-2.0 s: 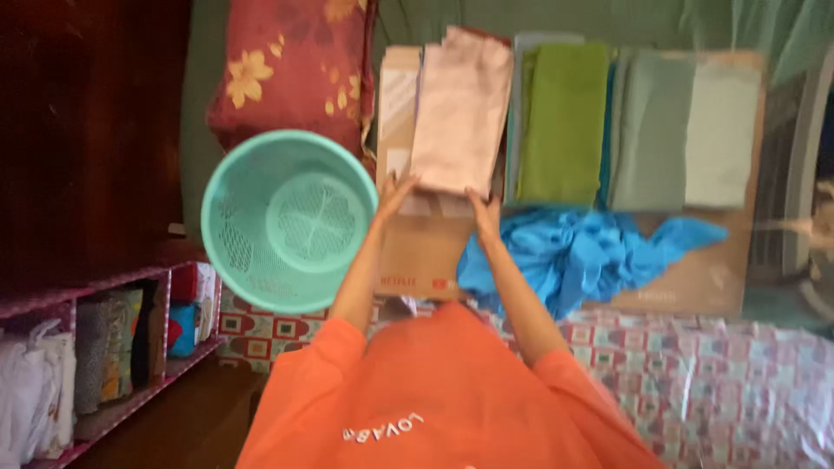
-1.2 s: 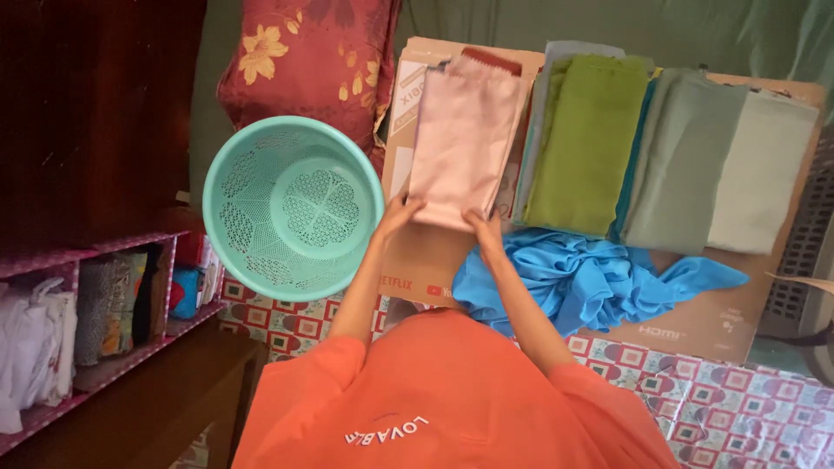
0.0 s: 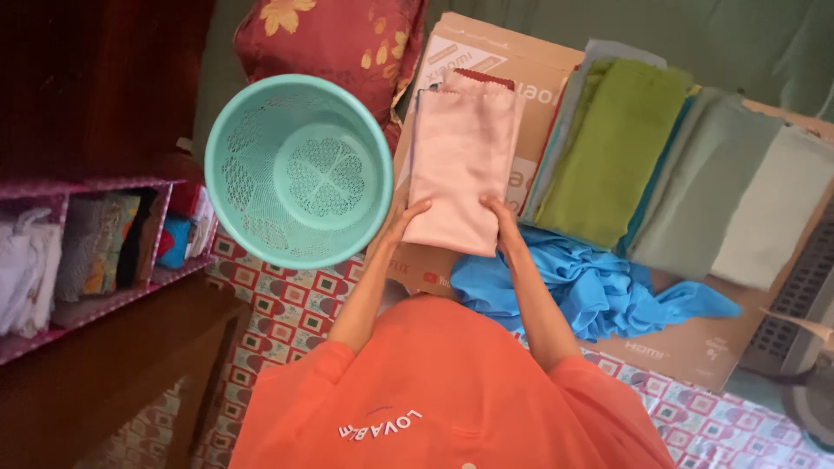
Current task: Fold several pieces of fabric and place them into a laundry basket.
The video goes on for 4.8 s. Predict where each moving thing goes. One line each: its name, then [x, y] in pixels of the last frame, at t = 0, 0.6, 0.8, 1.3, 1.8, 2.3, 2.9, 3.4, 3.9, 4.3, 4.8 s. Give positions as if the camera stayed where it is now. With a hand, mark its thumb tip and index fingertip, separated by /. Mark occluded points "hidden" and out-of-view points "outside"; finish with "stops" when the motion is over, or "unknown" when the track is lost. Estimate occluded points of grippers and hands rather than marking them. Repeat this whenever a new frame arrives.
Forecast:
pink-topped stack of folded fabric: [463, 164] [324, 172] [275, 175] [339, 192] [339, 185] [307, 190] stops
left hand: [440, 193]/[430, 177] [335, 202]/[327, 194] [292, 201]/[282, 198] [361, 230]/[358, 230] [354, 229]/[340, 224] [375, 244]/[352, 207] [384, 238]/[352, 206] [389, 243]/[354, 209] [391, 251]/[356, 211] [393, 271]/[343, 227] [435, 272]/[400, 220]
right hand: [473, 195]/[483, 192] [387, 178]/[404, 162] [353, 176]/[361, 158] [398, 214]/[401, 209] [389, 215]/[405, 208] [366, 218]/[372, 181] [339, 184]/[346, 147] [311, 202]/[292, 164] [311, 201]/[298, 161] [352, 242]/[364, 194] [428, 273]/[458, 231]

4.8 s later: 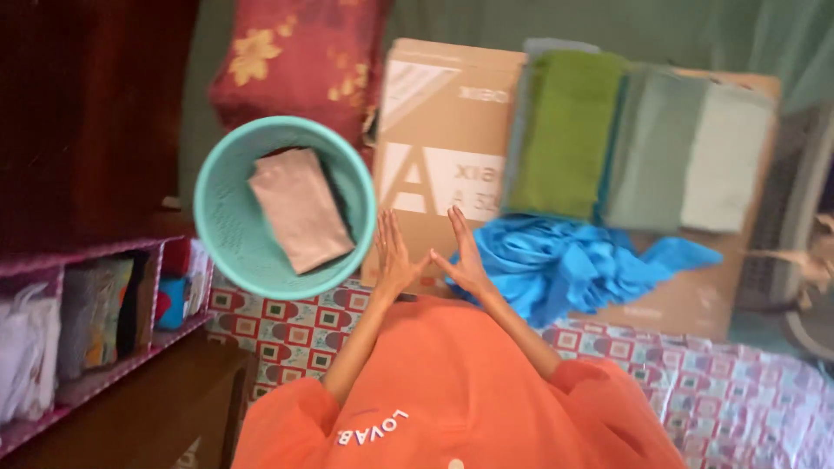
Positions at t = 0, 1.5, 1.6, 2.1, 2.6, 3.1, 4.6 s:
olive-green-topped stack of folded fabric: [566, 134] [468, 154] [444, 164] [434, 156] stops
grey-green-topped stack of folded fabric: [655, 150] [655, 150] [655, 150] [655, 150] [627, 122] [629, 127] [541, 159]
left hand: [434, 254]/[392, 210] [447, 195]/[432, 199] [431, 209]/[421, 210] [400, 204]/[351, 184] [595, 190]/[536, 167] [603, 176]/[557, 169] [526, 205]/[508, 186]
right hand: [429, 253]/[448, 208] [465, 213]/[496, 195] [452, 221]/[480, 200] [566, 197]/[580, 189] [605, 185]/[640, 190] [621, 190]/[609, 192] [558, 120]/[549, 135]

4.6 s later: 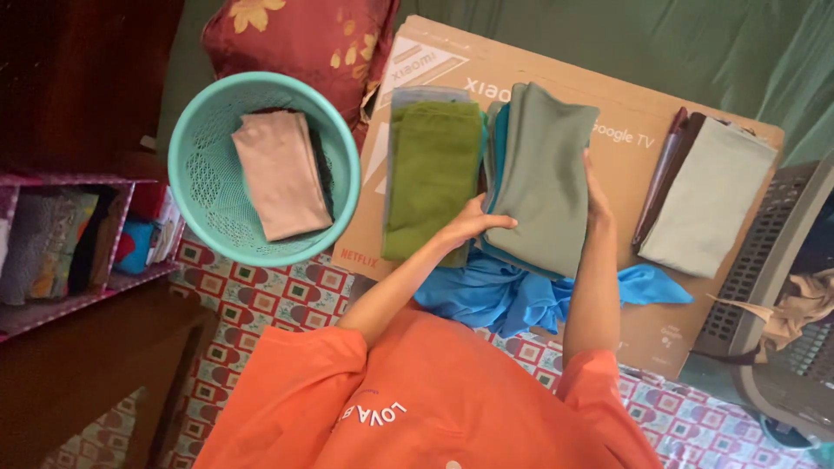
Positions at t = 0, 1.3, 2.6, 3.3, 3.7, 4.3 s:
grey-green-topped stack of folded fabric: [545, 180] [242, 160] [208, 157] stops
left hand: [521, 224]/[505, 199] [283, 203]/[276, 221] [299, 208]/[267, 197] [330, 219]/[275, 203] [330, 218]/[273, 202] [319, 226]/[264, 197]
right hand: [568, 141]/[555, 153] [282, 147]/[315, 148] [257, 123]/[254, 86] [238, 154]/[240, 110] [233, 121]/[239, 86] [301, 183]/[302, 158]

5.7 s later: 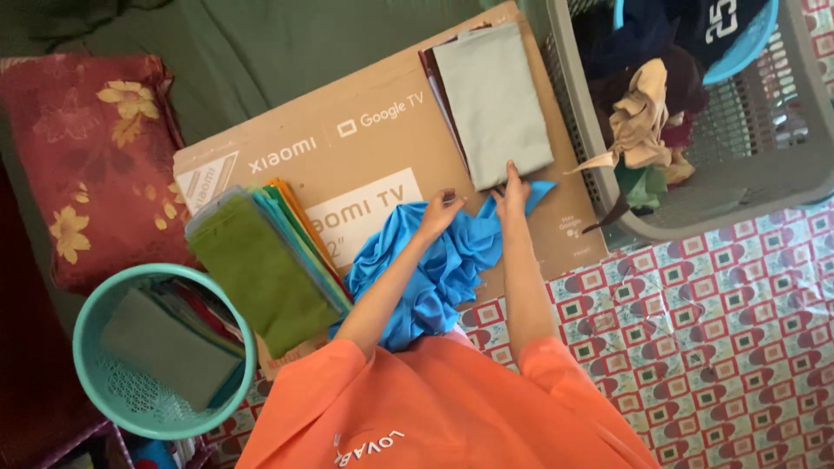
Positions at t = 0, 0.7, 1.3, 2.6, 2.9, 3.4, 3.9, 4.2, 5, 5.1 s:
olive-green-topped stack of folded fabric: [265, 270] [265, 270] [265, 270] [265, 270] [265, 270] [265, 270] [265, 270] [265, 270] [266, 243] [265, 244]
pale cream folded fabric: [493, 107] [494, 103] [414, 152] [105, 400] [83, 350] [103, 328] [88, 341] stops
left hand: [472, 193]/[459, 183] [447, 168]/[468, 176] [343, 153]/[374, 134] [103, 341]/[118, 327] [128, 337]/[138, 327] [201, 332]/[200, 335] [237, 323]/[204, 315] [239, 306]/[205, 299] [259, 256]/[259, 261] [258, 255]/[260, 257]
right hand: [510, 152]/[521, 174] [512, 143]/[512, 150] [413, 168]/[429, 145] [200, 358]/[204, 332] [189, 328]/[191, 306] [233, 311]/[245, 293] [249, 312]/[242, 276] [222, 309]/[211, 276] [289, 228]/[322, 198] [284, 230]/[320, 199]

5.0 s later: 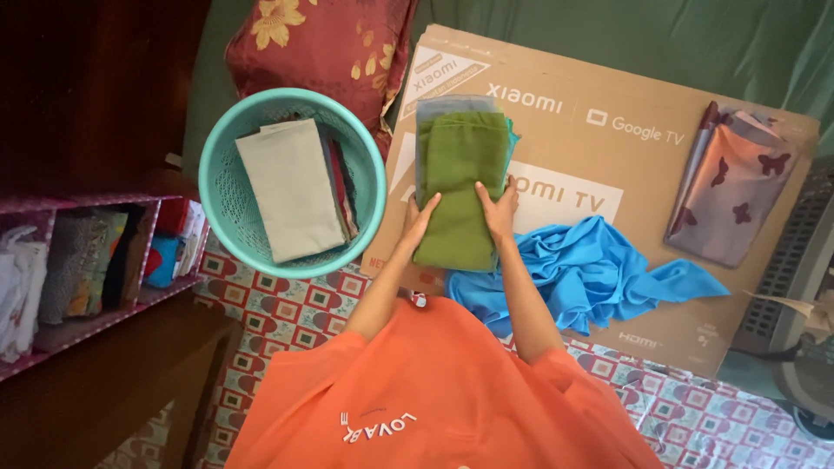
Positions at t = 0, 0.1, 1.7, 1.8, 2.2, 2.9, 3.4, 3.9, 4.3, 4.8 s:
olive-green-topped stack of folded fabric: [463, 186] [462, 186] [332, 190] [333, 190] [339, 188] [334, 182] stops
left hand: [443, 192]/[418, 190] [448, 191]/[423, 188] [325, 212]/[332, 220] [327, 208]/[327, 223] [315, 233]/[331, 214] [317, 218]/[284, 225] [381, 244]/[331, 209] [383, 230]/[331, 197] [385, 230]/[333, 194] [384, 222]/[327, 188]
right hand: [476, 183]/[511, 173] [474, 182]/[510, 173] [330, 194]/[364, 173] [331, 195]/[368, 175] [333, 192]/[362, 179] [358, 199]/[393, 178] [301, 193]/[300, 151] [299, 179]/[295, 138] [299, 176]/[295, 136] [339, 170]/[346, 132]

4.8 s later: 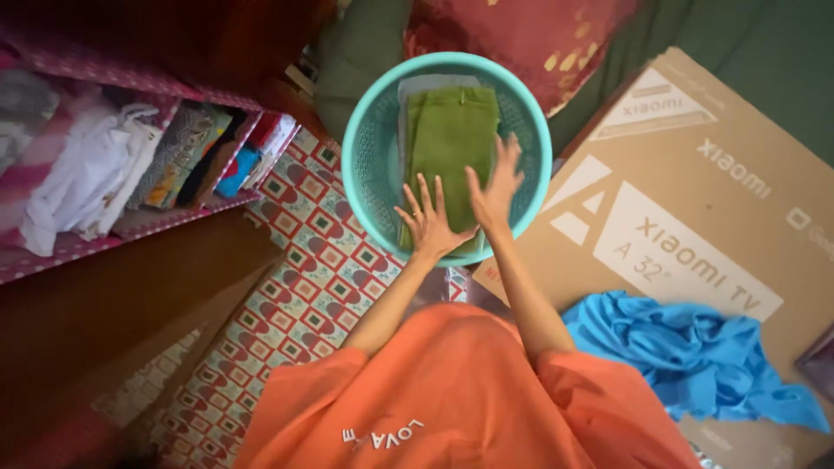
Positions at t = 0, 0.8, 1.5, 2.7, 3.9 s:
bright blue satin fabric: [678, 357] [684, 392] [665, 378] [788, 392] [737, 332]
left hand: [479, 236]/[439, 178] [542, 341]/[553, 299] [593, 383]/[599, 367] [688, 304]/[686, 292] [746, 444]/[743, 435]
right hand: [465, 169]/[495, 135] [598, 348]/[611, 340] [623, 369]/[657, 360] outside [769, 359]/[769, 364]

